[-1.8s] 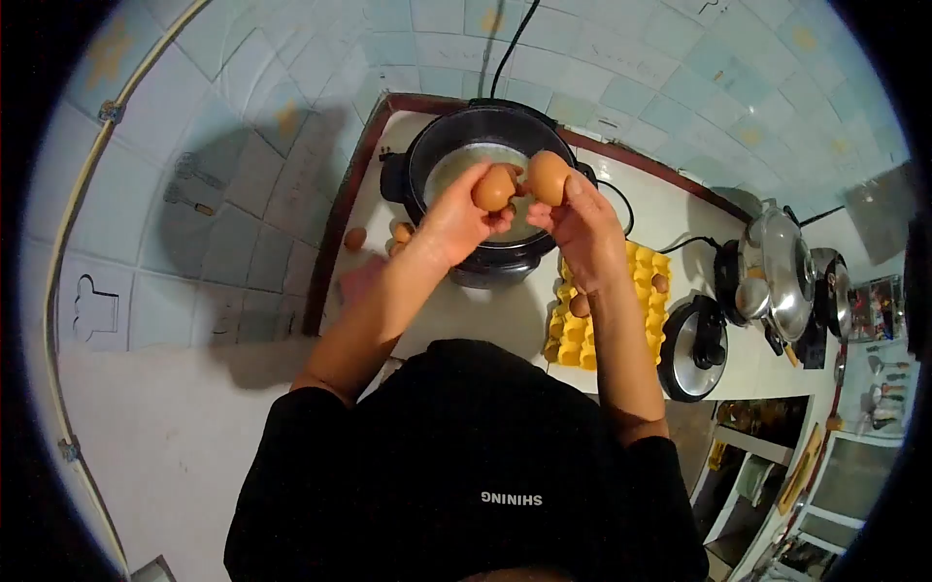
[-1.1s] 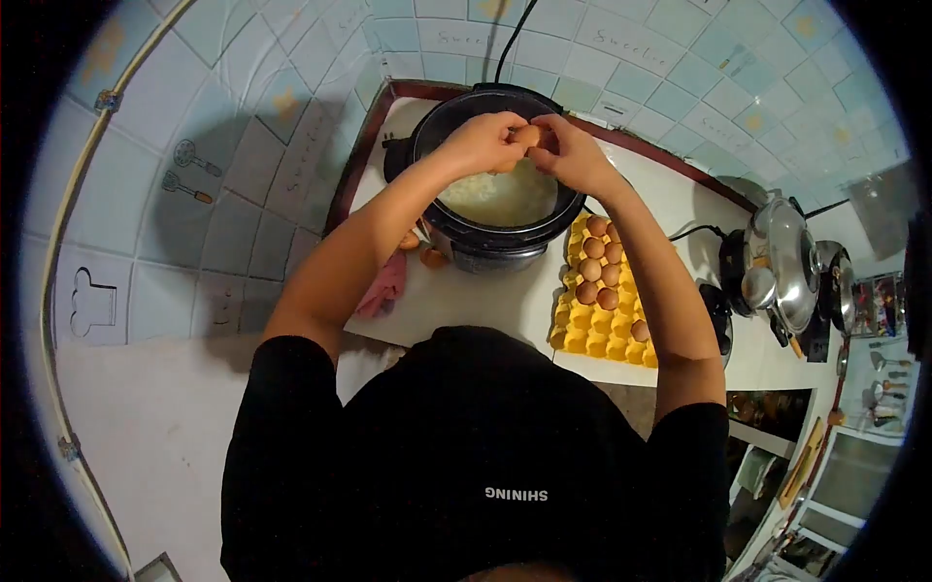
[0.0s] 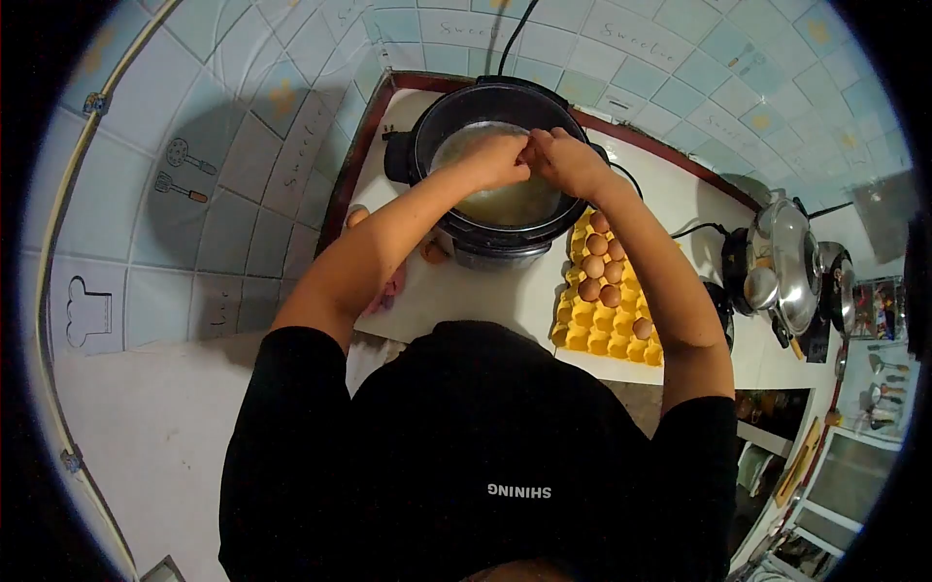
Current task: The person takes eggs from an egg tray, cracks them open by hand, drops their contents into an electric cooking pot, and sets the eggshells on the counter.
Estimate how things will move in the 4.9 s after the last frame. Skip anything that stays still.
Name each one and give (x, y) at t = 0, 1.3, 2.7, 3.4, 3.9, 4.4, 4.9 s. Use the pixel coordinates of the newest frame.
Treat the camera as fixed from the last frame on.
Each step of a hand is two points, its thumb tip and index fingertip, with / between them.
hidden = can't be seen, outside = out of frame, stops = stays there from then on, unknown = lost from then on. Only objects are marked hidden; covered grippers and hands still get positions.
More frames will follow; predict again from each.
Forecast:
brown egg: hidden hidden hidden (345, 201) (341, 182) (509, 160) (499, 166)
brown egg: (529, 153) (498, 127) (377, 225) (383, 220) stops
brown egg: (616, 249) (616, 249) (616, 249) (619, 247) (650, 241) (584, 149) (532, 155)
left hand: (524, 168)/(521, 153) (492, 142)/(499, 115) (383, 214)/(378, 204) (342, 170)/(348, 167) (334, 151)/(355, 146) (501, 129)/(527, 133) (497, 130)/(520, 130)
right hand: (540, 162)/(536, 143) (509, 141)/(511, 100) (650, 250)/(655, 241) (620, 248)/(627, 244) (667, 250)/(658, 241) (578, 168)/(601, 119) (535, 171)/(550, 123)

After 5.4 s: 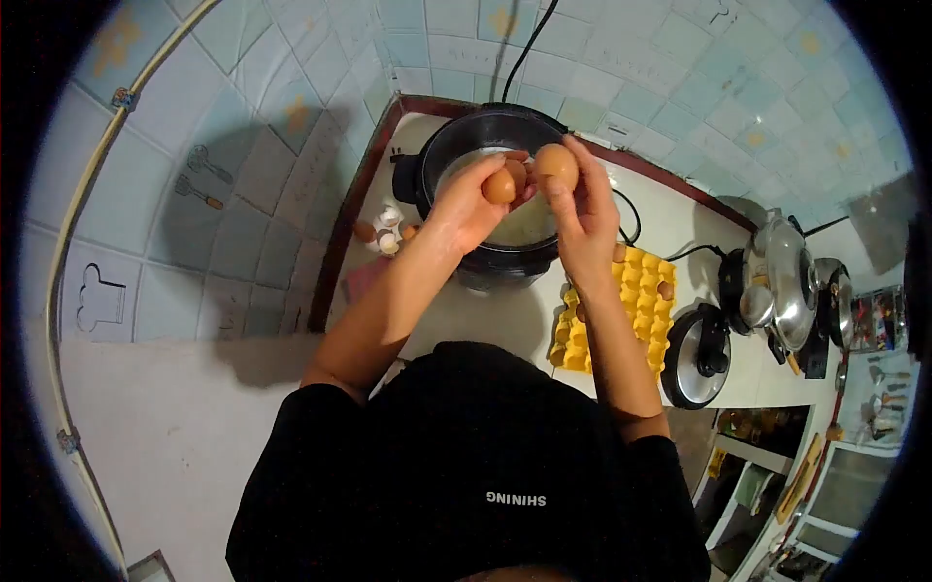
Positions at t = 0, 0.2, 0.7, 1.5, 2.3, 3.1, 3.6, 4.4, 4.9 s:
brown egg: (504, 182) (503, 189) (497, 193) (498, 153) hidden hidden hidden hidden (374, 240)
brown egg: (555, 167) (533, 170) (554, 168) (521, 130) (518, 141) (520, 139) (519, 139) (528, 177) (472, 227)
left hand: (500, 156)/(522, 156) (500, 153)/(521, 154) (522, 161)/(531, 144) (516, 139)/(508, 137) (513, 153)/(511, 139) (503, 156)/(504, 145) (504, 156)/(504, 146) (486, 161)/(483, 154) (382, 204)/(392, 191)
right hand: (548, 178)/(567, 142) (534, 183)/(548, 147) (579, 151)/(544, 169) (521, 140)/(522, 120) (521, 154)/(522, 130) (526, 149)/(527, 143) (527, 151)/(527, 142) (526, 173)/(532, 160) (481, 253)/(478, 217)

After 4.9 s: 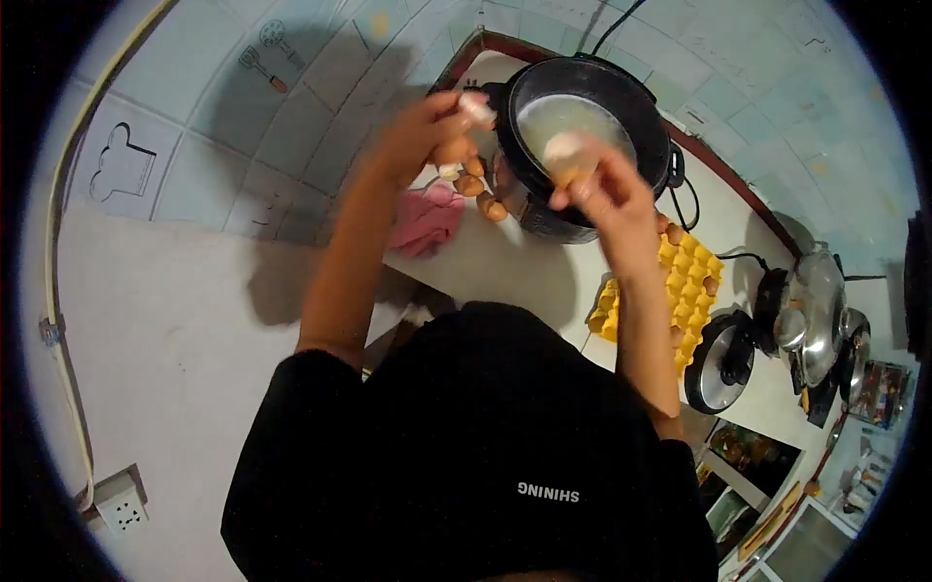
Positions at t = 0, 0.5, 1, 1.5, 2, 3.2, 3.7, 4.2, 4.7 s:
brown egg: (453, 151) hidden hidden hidden hidden hidden (417, 146) (445, 141) (449, 129)
brown egg: (566, 157) (493, 252) stops
brown egg: (674, 233) (674, 233) (674, 233) (674, 233) (674, 233) (674, 233) (674, 233) (675, 234) (693, 232)
left hand: (471, 114)/(482, 107) (469, 254)/(465, 245) (480, 242)/(474, 218) (485, 217)/(484, 189) (482, 191)/(477, 174) (428, 153)/(426, 147) (421, 123)/(421, 112) (448, 104)/(452, 97) (450, 94)/(459, 89)
right hand: (575, 184)/(574, 149) (490, 264)/(499, 245) (497, 254)/(512, 236) (506, 254)/(517, 234) (508, 256)/(518, 237) (528, 276)/(532, 257) (593, 278)/(592, 266) (685, 245)/(693, 223) (696, 237)/(704, 229)

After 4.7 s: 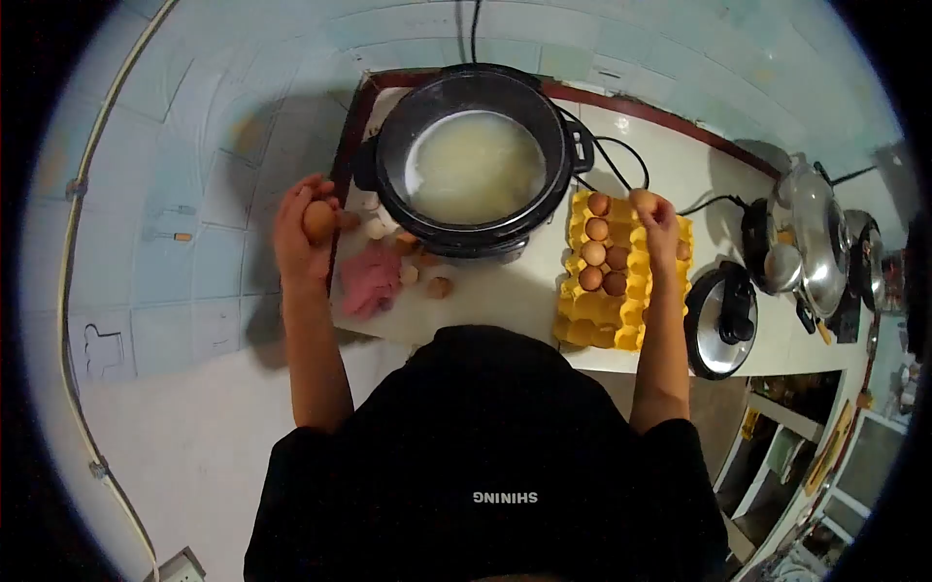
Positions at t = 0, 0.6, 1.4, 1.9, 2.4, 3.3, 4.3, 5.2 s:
brown egg: (319, 221) (414, 171) (406, 158) (430, 144) (436, 142) (482, 143) (493, 89) (476, 77)
brown egg: (641, 201) (518, 151) (505, 136) (465, 136) (489, 130) (619, 236) (597, 235) (597, 235)
left hand: (306, 191)/(316, 178) (397, 141)/(429, 134) (387, 105)/(421, 121) (415, 105)/(444, 101) (428, 116)/(455, 109) (468, 136)/(487, 129) (487, 96)/(483, 91) (523, 7)/(505, 25)
right hand: (642, 208)/(650, 195) (503, 187)/(526, 117) (539, 130)/(495, 125) (477, 150)/(486, 110) (507, 136)/(506, 106) (618, 239)/(631, 228) (496, 100)/(487, 77) (520, 15)/outside

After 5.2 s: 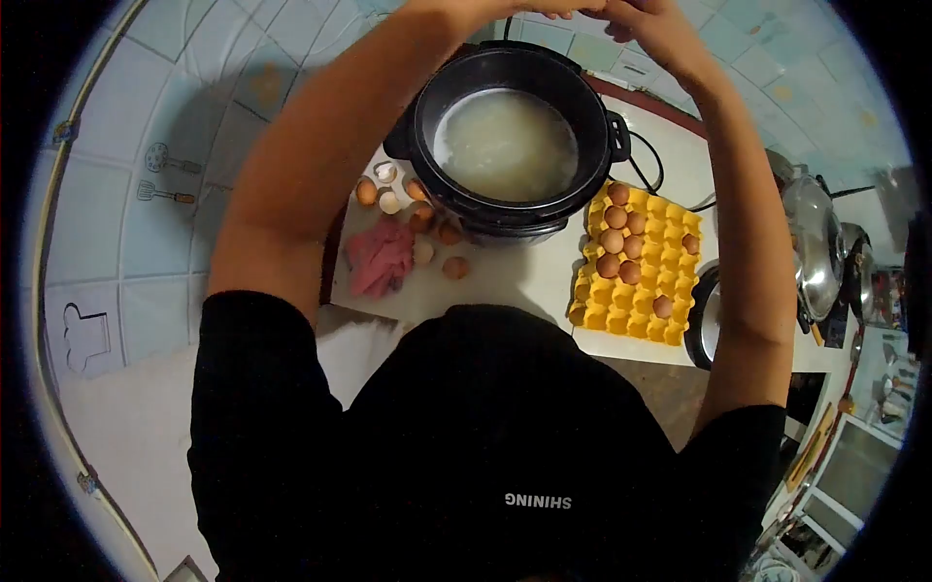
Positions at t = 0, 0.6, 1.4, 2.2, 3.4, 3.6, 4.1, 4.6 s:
brown egg: (532, 54) (521, 44) (495, 98) (498, 102) (514, 123) (511, 83) (602, 140) (460, 118)
left hand: outside/(583, 8) (531, 44)/(515, 54) (480, 96)/(475, 96) (473, 100)/(476, 93) (473, 104)/(466, 97) (483, 88)/(482, 72) (594, 143)/(603, 118) (438, 90)/(464, 90)
right hand: (605, 3)/outside (521, 50)/(518, 40) (481, 92)/(471, 72) (484, 105)/(474, 84) (510, 111)/(525, 103) (505, 88)/(517, 72) (646, 183)/(658, 139) (727, 317)/(748, 302)

